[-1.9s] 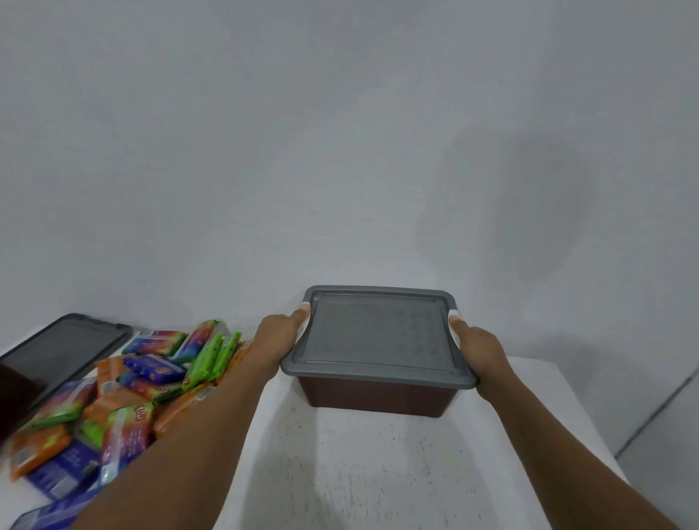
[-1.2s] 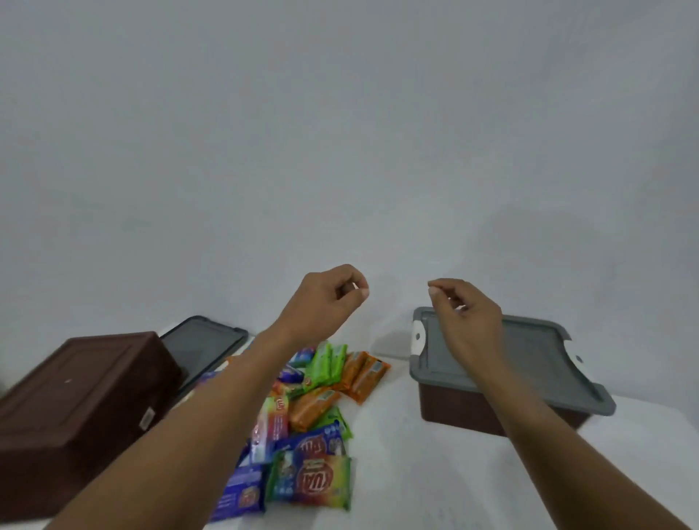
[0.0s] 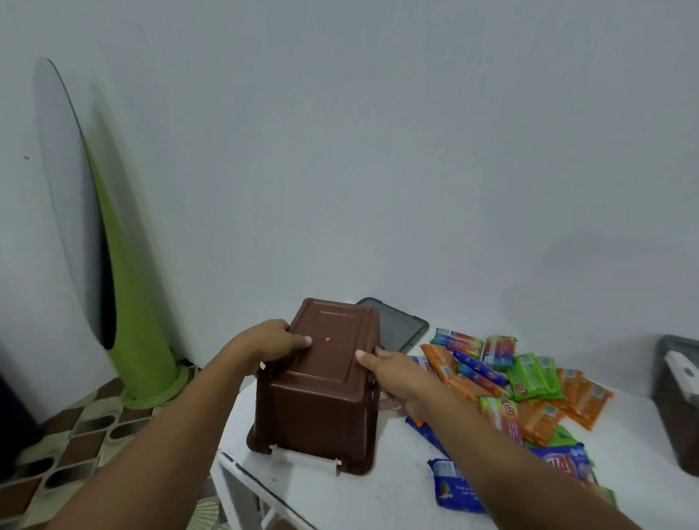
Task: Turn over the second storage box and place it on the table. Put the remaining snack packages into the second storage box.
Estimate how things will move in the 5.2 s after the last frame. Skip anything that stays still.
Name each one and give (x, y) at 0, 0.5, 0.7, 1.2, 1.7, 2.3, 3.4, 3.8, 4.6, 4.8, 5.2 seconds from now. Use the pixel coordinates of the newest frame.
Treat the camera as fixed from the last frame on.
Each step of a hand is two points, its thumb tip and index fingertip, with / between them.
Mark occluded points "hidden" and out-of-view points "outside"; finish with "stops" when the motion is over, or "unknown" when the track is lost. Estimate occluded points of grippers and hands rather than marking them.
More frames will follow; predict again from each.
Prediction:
brown storage box without lid: (320, 385) (404, 353) (490, 345) outside outside outside outside outside outside stops
left hand: (312, 337)/(299, 342) (397, 304)/(411, 293) (485, 321)/(489, 285) (679, 472)/outside outside outside outside outside outside (592, 510)/(601, 519) (515, 489)/(515, 496)
right hand: (354, 349)/(365, 347) (473, 358)/(466, 338) (582, 393)/(584, 347) outside outside outside outside outside outside outside (597, 490)/(593, 492)

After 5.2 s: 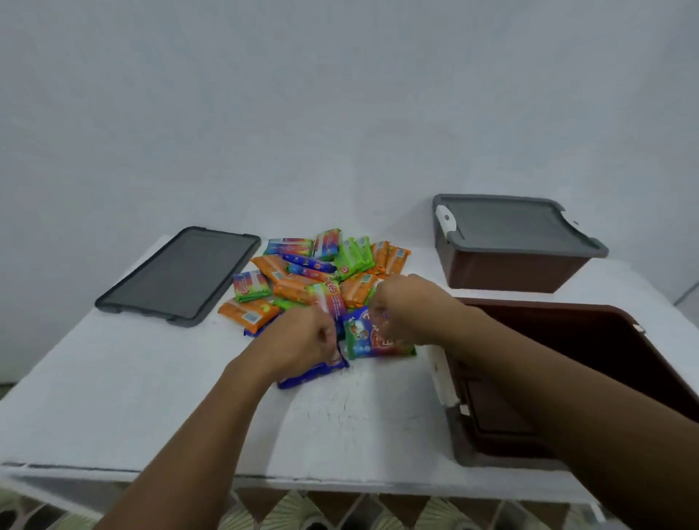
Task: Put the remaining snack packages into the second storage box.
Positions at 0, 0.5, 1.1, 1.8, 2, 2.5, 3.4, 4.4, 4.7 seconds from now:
blue snack packet: (313, 372) (310, 358) (312, 282) (512, 326) (516, 356) (502, 380) (484, 373) stops
rainbow snack packet: (377, 338) (358, 340) (374, 263) (567, 330) (561, 357) (535, 380) (535, 373) hidden hidden
left hand: (331, 346)/(329, 350) (313, 386)/(317, 342) (326, 267)/(324, 272) (520, 362)/(514, 311) (522, 389)/(512, 336) (502, 397)/(497, 341) (485, 390)/(480, 363) (359, 285)/(362, 290) (319, 282)/(327, 286)
right hand: (383, 320)/(382, 322) (372, 365)/(354, 318) (367, 291)/(367, 261) (571, 362)/(565, 321) (571, 384)/(550, 352) (556, 400)/(518, 360) (554, 390)/(544, 380) (380, 285)/(371, 289) (353, 295)/(345, 301)

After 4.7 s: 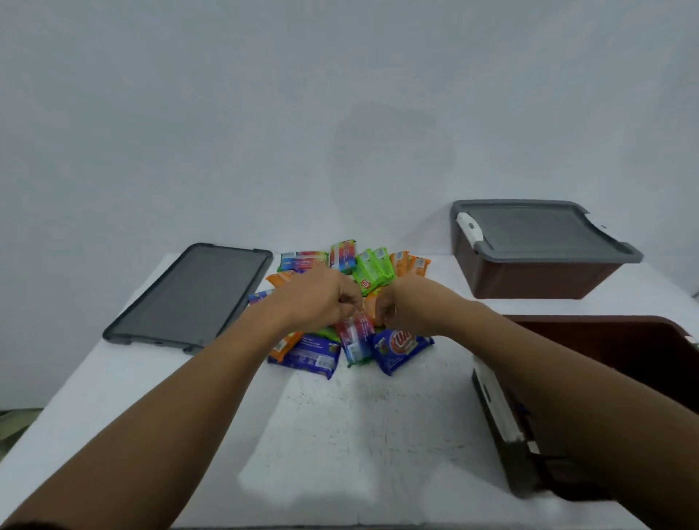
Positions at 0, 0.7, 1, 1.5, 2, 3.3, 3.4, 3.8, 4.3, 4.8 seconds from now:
rainbow snack packet: (355, 337) (357, 339) (347, 288) (440, 292) (572, 375) (561, 448) (563, 452) (562, 457) stops
blue snack packet: (400, 344) (391, 344) (400, 295) (516, 292) (662, 370) (622, 453) (624, 455) (627, 456) stops
left hand: (353, 305)/(360, 308) (351, 351)/(362, 315) (351, 287)/(350, 297) (463, 292)/(452, 283) (581, 371)/(575, 354) (553, 423)/(556, 425) (558, 431)/(560, 432) (561, 443)/(561, 433) (599, 392)/(603, 393) (522, 336)/(524, 335)
right hand: (388, 317)/(379, 323) (396, 344)/(373, 319) (402, 298)/(389, 285) (510, 296)/(493, 265) (665, 373)/(628, 352) (620, 434)/(600, 435) (621, 437)/(605, 438) (629, 438)/(608, 436) (603, 378)/(604, 377) (526, 320)/(512, 323)

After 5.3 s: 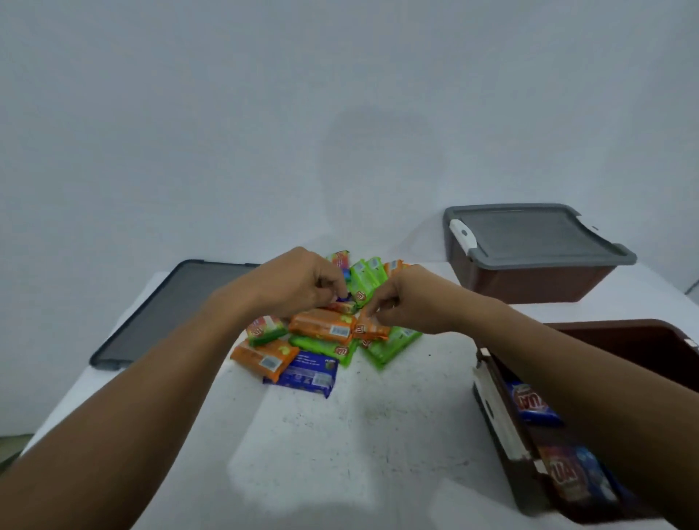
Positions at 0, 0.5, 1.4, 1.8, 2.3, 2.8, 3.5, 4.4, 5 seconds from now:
orange snack packet: (265, 357) (265, 357) (282, 307) (330, 303) (495, 322) (550, 388) (548, 402) (549, 398) (524, 390)
blue snack packet: (305, 373) (305, 373) (324, 335) (404, 316) (580, 333) (594, 383) (585, 397) (595, 396) (602, 385)
left hand: (333, 293)/(346, 298) (257, 332)/(270, 331) (273, 313)/(285, 311) (339, 292)/(341, 280) (539, 360)/(520, 297) (585, 426)/(566, 369) (564, 425)/(565, 365) (582, 411)/(562, 390) (478, 300)/(476, 305)
right hand: (379, 314)/(366, 316) (307, 349)/(310, 349) (319, 320)/(312, 317) (389, 310)/(388, 293) (582, 380)/(555, 307) (611, 421)/(569, 364) (602, 419)/(560, 358) (606, 414)/(617, 394) (501, 310)/(496, 311)

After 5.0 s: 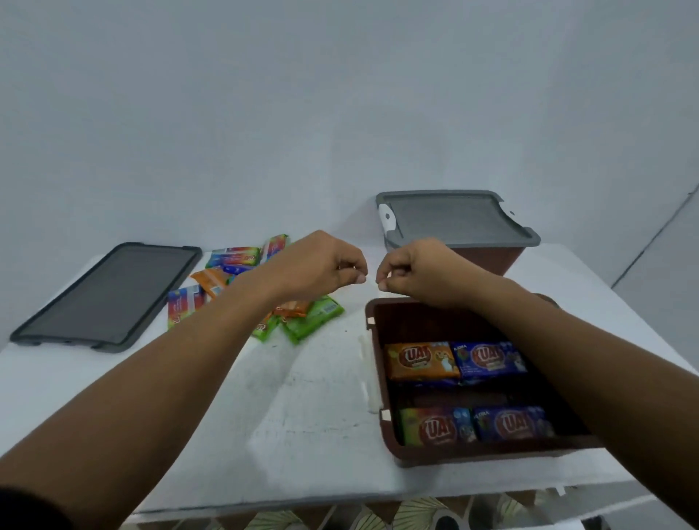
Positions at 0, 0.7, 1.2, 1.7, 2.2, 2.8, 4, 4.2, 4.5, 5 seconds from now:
orange snack packet: (248, 304) (248, 304) (251, 305) (256, 275) (320, 276) (436, 378) (437, 425) stops
orange snack packet: (293, 309) (293, 309) (284, 306) (300, 272) (410, 278) (513, 375) (509, 421) stops
left hand: (363, 274)/(363, 279) (236, 264)/(242, 272) (243, 318)/(265, 292) (249, 270)/(262, 267) (332, 256)/(345, 258) (460, 364)/(460, 357) (459, 414)/(458, 402) (473, 401)/(471, 389) (447, 350)/(448, 350) (308, 306)/(306, 310)
right hand: (382, 283)/(380, 284) (276, 283)/(273, 286) (279, 316)/(271, 295) (304, 257)/(288, 257) (416, 263)/(421, 256) (520, 355)/(527, 349) (512, 422)/(493, 408) (508, 417)/(483, 398) (452, 350)/(452, 351) (322, 309)/(320, 310)

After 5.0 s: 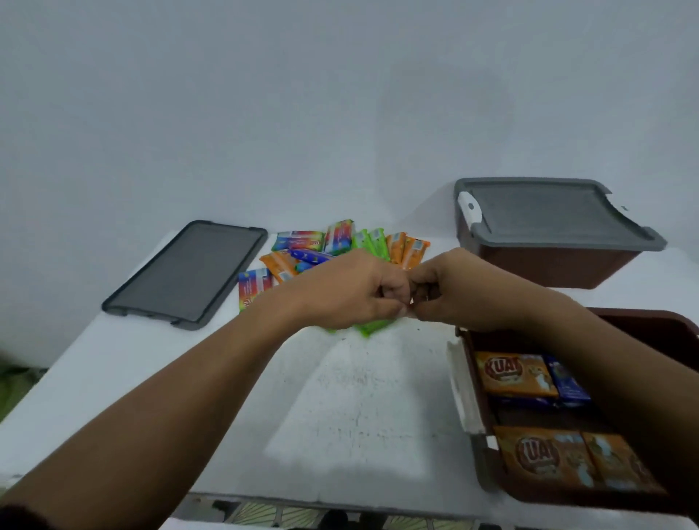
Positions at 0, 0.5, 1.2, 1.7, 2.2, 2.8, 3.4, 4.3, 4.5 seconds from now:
green snack packet: (317, 308) (317, 308) (322, 312) (331, 261) (454, 279) (534, 362) (527, 367) (517, 368) (517, 368)
green snack packet: (374, 327) (374, 327) (367, 318) (379, 259) (540, 263) (635, 360) (617, 374) (613, 379) (613, 379)
left hand: (398, 306)/(396, 310) (300, 279)/(309, 282) (314, 323)/(337, 295) (333, 269)/(342, 266) (466, 282)/(469, 273) (548, 365)/(544, 341) (543, 355)/(547, 330) (538, 329)/(529, 328) (494, 300)/(494, 301)
right hand: (412, 310)/(412, 312) (363, 293)/(348, 293) (384, 322)/(359, 297) (381, 272)/(376, 263) (530, 284)/(527, 276) (623, 356)/(606, 335) (601, 350)/(571, 332) (563, 325)/(553, 323) (510, 298)/(504, 294)

